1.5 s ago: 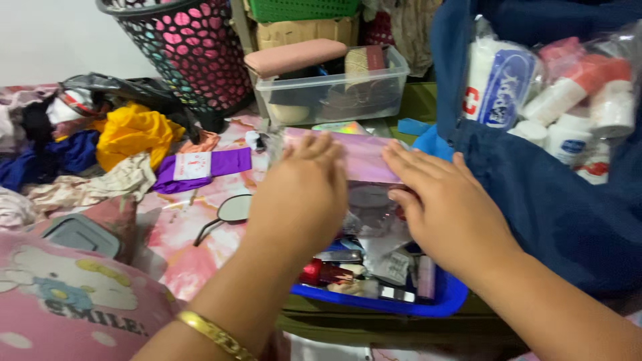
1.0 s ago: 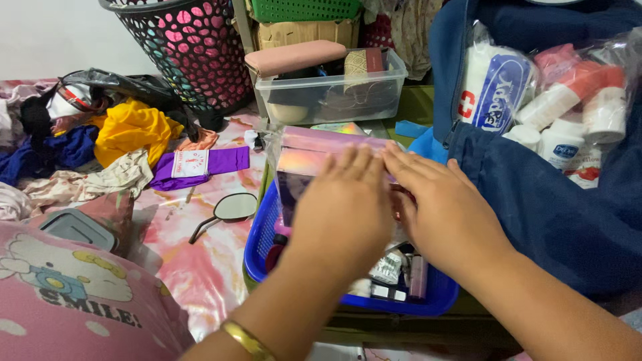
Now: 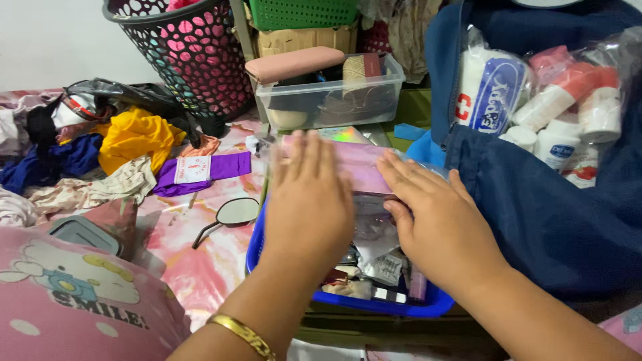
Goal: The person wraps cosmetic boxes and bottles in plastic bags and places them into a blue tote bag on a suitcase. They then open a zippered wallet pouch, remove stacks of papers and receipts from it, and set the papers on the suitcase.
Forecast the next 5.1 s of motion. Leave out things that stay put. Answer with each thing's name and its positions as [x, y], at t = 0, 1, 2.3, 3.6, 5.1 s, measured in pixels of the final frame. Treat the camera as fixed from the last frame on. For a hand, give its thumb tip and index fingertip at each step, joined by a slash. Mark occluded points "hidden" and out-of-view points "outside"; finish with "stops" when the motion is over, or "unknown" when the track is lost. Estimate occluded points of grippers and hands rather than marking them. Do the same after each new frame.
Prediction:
clear plastic bag with holographic pink box and cosmetics: [361, 180] [355, 184] [353, 197] [316, 132] [277, 134]
left hand: [347, 179]/[333, 146] [331, 178]/[318, 144] [294, 184]/[265, 207] [263, 152]/[283, 158] [226, 151]/[265, 148]
right hand: [389, 206]/[383, 162] [409, 199]/[416, 153] [327, 283]/[297, 225] [443, 120]/[396, 125] [378, 177]/[376, 169]

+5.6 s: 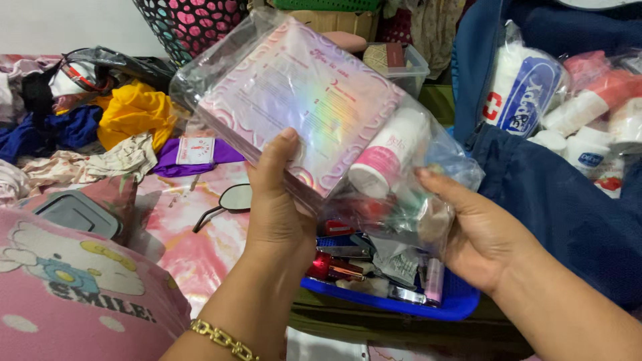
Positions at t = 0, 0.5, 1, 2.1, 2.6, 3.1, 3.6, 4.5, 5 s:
clear plastic bag with holographic pink box and cosmetics: [331, 132] [319, 125] [275, 126] [256, 124] [291, 145] [302, 202] [359, 215] [356, 222] [353, 221]
blue plastic basket of cosmetics: [376, 263] [376, 263] [384, 246] [393, 32] [393, 33] [394, 42] stops
left hand: [286, 134]/[290, 118] [285, 134]/[294, 141] [231, 140]/[265, 135] [207, 149]/[248, 146] [249, 156]/[276, 162] [285, 204]/[280, 224] [358, 223]/[369, 277] [376, 216]/[346, 168] [359, 217]/[343, 169]
right hand: [421, 168]/[412, 163] [469, 171]/[444, 179] [454, 253]/[466, 259] [434, 72]/[425, 90] [418, 68]/[406, 80] [422, 187]/[419, 194] [432, 221]/[447, 199] [439, 208]/[440, 216] [455, 189]/[451, 193]

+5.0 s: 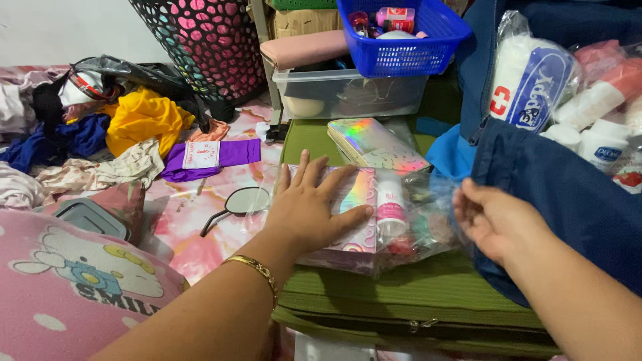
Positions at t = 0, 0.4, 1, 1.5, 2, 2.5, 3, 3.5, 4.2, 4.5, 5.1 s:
clear plastic bag with holographic pink box and cosmetics: [363, 217] [363, 215] [365, 214] [346, 212] [347, 211] [341, 206] [346, 211] [346, 211] [350, 212] [351, 209] [360, 212]
left hand: [370, 212]/[353, 164] [370, 211]/[351, 162] [376, 221]/[371, 173] [394, 231]/[398, 188] [396, 235]/[393, 183] [398, 222]/[381, 166] [401, 226]/[381, 170] [398, 222]/[380, 169] [393, 216]/[376, 168] [399, 231]/[380, 169] [317, 175]/[287, 148]
right hand: [468, 184]/[465, 189] [462, 182]/[464, 178] [464, 208]/[457, 203] [431, 231]/[427, 232] [445, 233]/[437, 237] [434, 183]/[434, 184] [438, 213]/[433, 227] [422, 258]/[429, 238] [455, 221]/[447, 219] [440, 208]/[434, 209] [459, 210]/[450, 213]

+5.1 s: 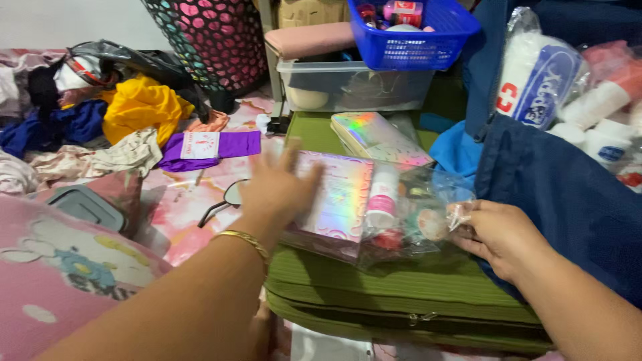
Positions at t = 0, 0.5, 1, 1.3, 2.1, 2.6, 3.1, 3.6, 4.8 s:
clear plastic bag with holographic pink box and cosmetics: [361, 209] [374, 212] [373, 211] [369, 212] [365, 211] [363, 213] [373, 213] stops
left hand: [319, 170]/[289, 142] [294, 163]/[286, 185] [289, 155]/[279, 168] [285, 149]/[287, 160] [273, 155]/[275, 156] [283, 155]/[270, 154] [361, 196]/[352, 161] [361, 193]/[350, 157] [361, 192]/[343, 152]
right hand: [459, 208]/[450, 211] [466, 202]/[459, 217] [365, 222]/[361, 175] [355, 240]/[352, 191] [351, 246]/[351, 196] [353, 246]/[351, 197] [418, 183]/[418, 161] [440, 170]/[455, 159] [462, 228]/[465, 232]

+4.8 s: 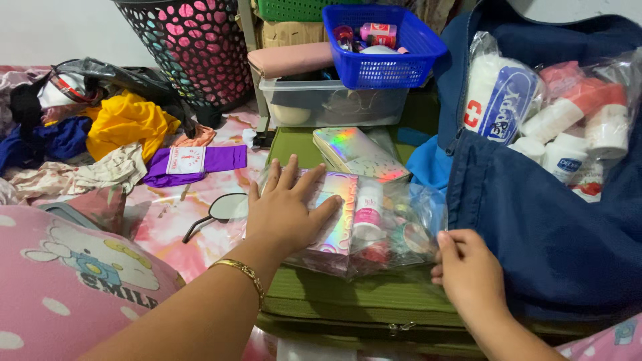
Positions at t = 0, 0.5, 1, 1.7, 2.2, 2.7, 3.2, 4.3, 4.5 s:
clear plastic bag with holographic pink box and cosmetics: [349, 221] [351, 228] [346, 272] [421, 220] [441, 70] [594, 50] [627, 100] [610, 162] [584, 157]
navy blue tote bag: [542, 183] [542, 183] [542, 183] [542, 183] [556, 179] [591, 198] [540, 189] [533, 173] [532, 174]
left hand: [339, 202]/[322, 164] [331, 190]/[290, 174] [345, 224]/[326, 235] [373, 159]/[394, 173] [383, 52]/[380, 61] [560, 26]/outside [572, 115]/[596, 15] [550, 183]/[604, 149] [507, 174]/[553, 134]
right hand: [438, 234]/[441, 239] [388, 251]/[373, 262] [374, 249]/[390, 247] [513, 162]/[505, 165] [558, 239]/[535, 214] [606, 252]/[580, 230] outside/[636, 171] outside outside

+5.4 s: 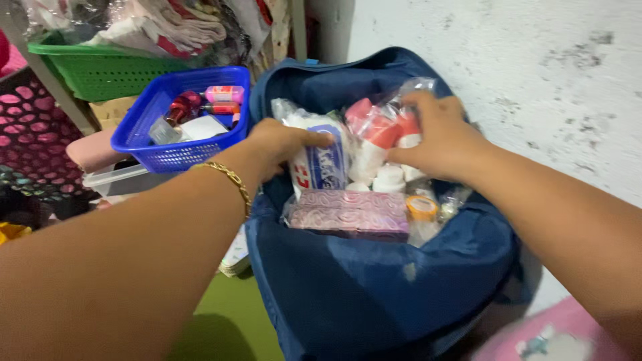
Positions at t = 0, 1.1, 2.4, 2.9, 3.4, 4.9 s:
navy blue tote bag: [376, 226] [376, 226] [393, 215] [381, 207] [393, 198] [380, 208]
white cotton pack with blue Happy label: [319, 152] [325, 139] [329, 131] stops
clear plastic bag of white and red-capped bottles: [387, 140] [390, 137] [420, 137] [394, 147] stops
left hand: [326, 143]/[298, 144] [330, 154]/[327, 125] outside/[332, 1] [296, 41]/[289, 17] [293, 95]/[295, 84] [205, 257]/[192, 239]
right hand: [390, 161]/[407, 97] [420, 166]/[370, 121] [356, 197]/[353, 170] [407, 103]/[417, 76] [474, 54]/[510, 8] [231, 297]/[227, 256]

